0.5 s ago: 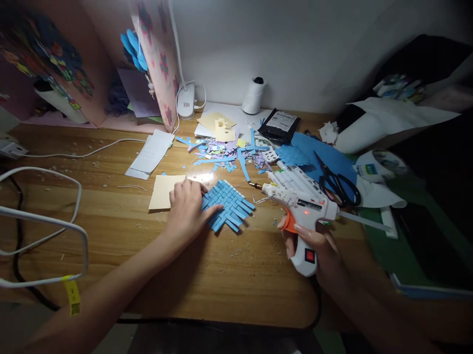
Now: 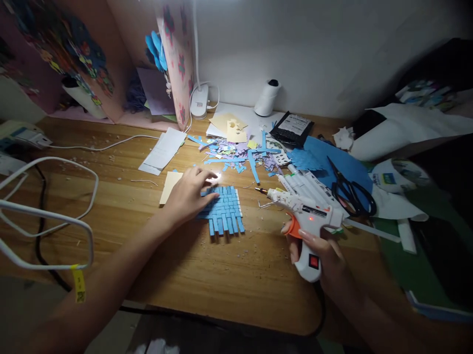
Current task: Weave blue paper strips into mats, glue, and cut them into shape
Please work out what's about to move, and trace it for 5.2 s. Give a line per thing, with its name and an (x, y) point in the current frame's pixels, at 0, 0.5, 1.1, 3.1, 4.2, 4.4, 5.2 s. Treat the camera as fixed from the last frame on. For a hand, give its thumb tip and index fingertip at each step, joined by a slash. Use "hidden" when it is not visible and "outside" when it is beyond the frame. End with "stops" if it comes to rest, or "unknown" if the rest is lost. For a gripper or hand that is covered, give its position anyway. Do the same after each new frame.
white hot glue gun with orange trigger: (310, 221) (306, 224) (282, 235) (317, 215) (321, 214) (321, 213) (280, 235)
woven blue paper mat: (223, 208) (227, 208) (227, 210) (229, 210) (234, 182) (238, 196) (236, 200)
left hand: (221, 193)/(219, 183) (235, 215)/(233, 211) (232, 201)/(231, 203) (234, 217)/(243, 200) (220, 186)/(214, 171) (230, 203)/(223, 184) (227, 210)/(225, 214)
right hand: (297, 227)/(287, 234) (291, 230)/(283, 245) (269, 244)/(271, 256) (309, 219)/(291, 223) (313, 217)/(297, 224) (312, 217)/(295, 218) (266, 246)/(264, 254)

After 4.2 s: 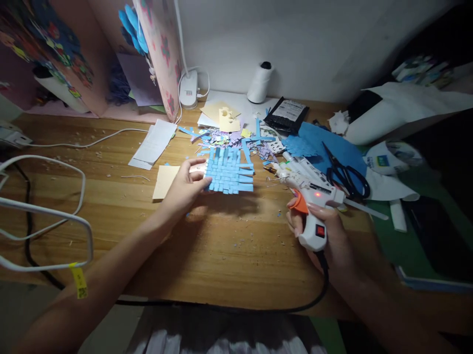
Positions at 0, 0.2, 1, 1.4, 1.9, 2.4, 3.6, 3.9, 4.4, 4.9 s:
white hot glue gun with orange trigger: (315, 199) (315, 197) (276, 222) (273, 223) (272, 222) (283, 214) (281, 218) (280, 218) (292, 210) (300, 203)
woven blue paper mat: (228, 172) (232, 185) (230, 190) (230, 190) (230, 189) (228, 190) (231, 189) stops
left hand: (213, 176)/(206, 161) (224, 193)/(217, 175) (221, 201)/(220, 205) (220, 203)/(219, 204) (222, 206)/(221, 208) (225, 206)/(222, 211) (229, 199)/(226, 201) (228, 199)/(227, 201) (232, 204)/(230, 206) (233, 207)/(229, 207)
right hand: (307, 202)/(292, 210) (306, 202)/(289, 204) (261, 233)/(260, 241) (261, 232)/(262, 242) (260, 232)/(263, 243) (274, 221)/(265, 234) (271, 228)/(271, 241) (270, 227)/(272, 242) (282, 218)/(277, 228) (290, 211)/(286, 225)

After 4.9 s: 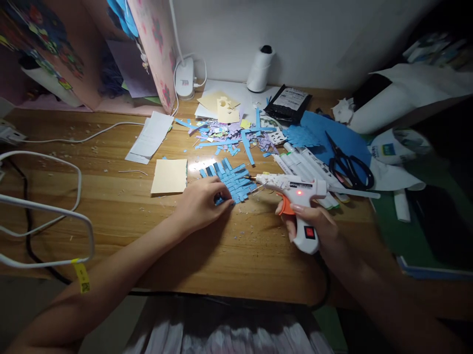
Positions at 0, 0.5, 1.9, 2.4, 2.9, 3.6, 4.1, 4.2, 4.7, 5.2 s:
white hot glue gun with orange trigger: (300, 196) (310, 194) (287, 205) (304, 193) (305, 192) (313, 191) (319, 189) (321, 188) (320, 189) (316, 192)
woven blue paper mat: (231, 182) (232, 181) (230, 178) (231, 178) (229, 178) (233, 189) (220, 197) (220, 206) (214, 193) (216, 199)
left hand: (232, 201)/(228, 201) (243, 198)/(237, 193) (236, 190)/(233, 193) (237, 193)/(237, 196) (243, 209)/(244, 201) (213, 182)/(207, 178) (214, 168)/(214, 161) (216, 176)/(218, 165) (210, 171)/(207, 153) (228, 192)/(221, 173)
right hand: (290, 203)/(286, 218) (298, 202)/(289, 211) (275, 213)/(275, 226) (293, 200)/(293, 213) (294, 197)/(288, 204) (299, 196)/(292, 209) (307, 193)/(290, 197) (309, 193)/(292, 196) (308, 195)/(291, 199) (302, 199)/(288, 205)

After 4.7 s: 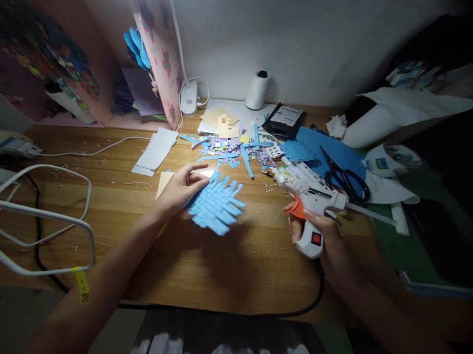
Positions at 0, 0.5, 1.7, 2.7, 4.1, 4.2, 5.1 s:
white hot glue gun with orange trigger: (316, 204) (312, 206) (337, 213) (332, 209) (282, 227) (279, 226) (277, 225)
woven blue paper mat: (216, 205) (218, 211) (219, 182) (239, 195) (230, 197) stops
left hand: (213, 184)/(210, 166) (229, 204)/(222, 186) (209, 176)/(206, 181) (233, 211)/(223, 227) (224, 201)/(225, 204) (224, 201)/(225, 204) (227, 204)/(226, 207)
right hand: (305, 209)/(289, 212) (299, 212)/(287, 218) (319, 218)/(301, 216) (315, 213)/(296, 212) (266, 236)/(266, 247) (267, 235)/(269, 246) (266, 232)/(266, 242)

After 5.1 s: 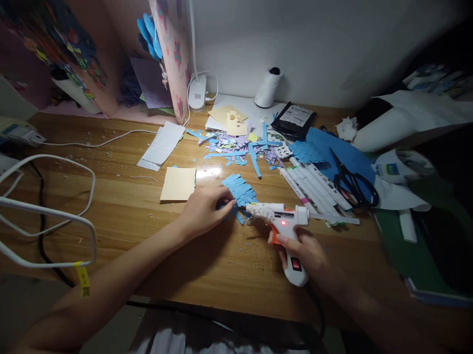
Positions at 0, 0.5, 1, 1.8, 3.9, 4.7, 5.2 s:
white hot glue gun with orange trigger: (285, 225) (315, 210) (314, 210) (292, 217) hidden (304, 210) (295, 216)
left hand: (234, 202)/(233, 205) (240, 207)/(238, 212) (251, 213)/(240, 198) (238, 193)/(238, 196) (255, 206)/(247, 200) (247, 192)/(247, 196) (243, 189)/(245, 189)
right hand: (273, 232)/(272, 242) (303, 217)/(290, 222) (301, 217)/(292, 230) (283, 223)/(281, 240) unknown

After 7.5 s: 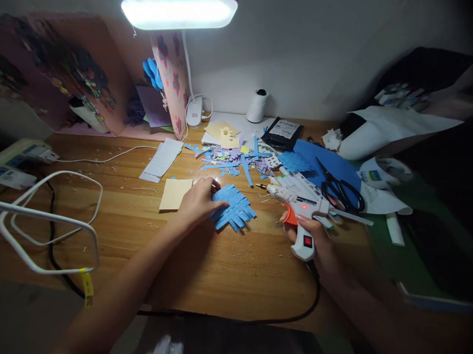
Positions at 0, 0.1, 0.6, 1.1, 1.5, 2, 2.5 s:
white hot glue gun with orange trigger: (305, 208) (305, 210) (323, 211) (289, 217) (282, 221) (277, 227) (264, 221)
woven blue paper mat: (233, 206) (233, 206) (225, 197) (229, 202) stops
left hand: (229, 203)/(219, 190) (229, 204)/(219, 192) (217, 194)/(218, 195) (226, 223)/(225, 210) (226, 227)/(224, 209) (219, 206)/(218, 208) (220, 205)/(220, 206)
right hand: (296, 215)/(292, 222) (296, 216)/(293, 222) (305, 211)/(301, 217) (279, 224)/(274, 229) (273, 228)/(270, 233) (269, 234)/(267, 241) (257, 227)/(258, 241)

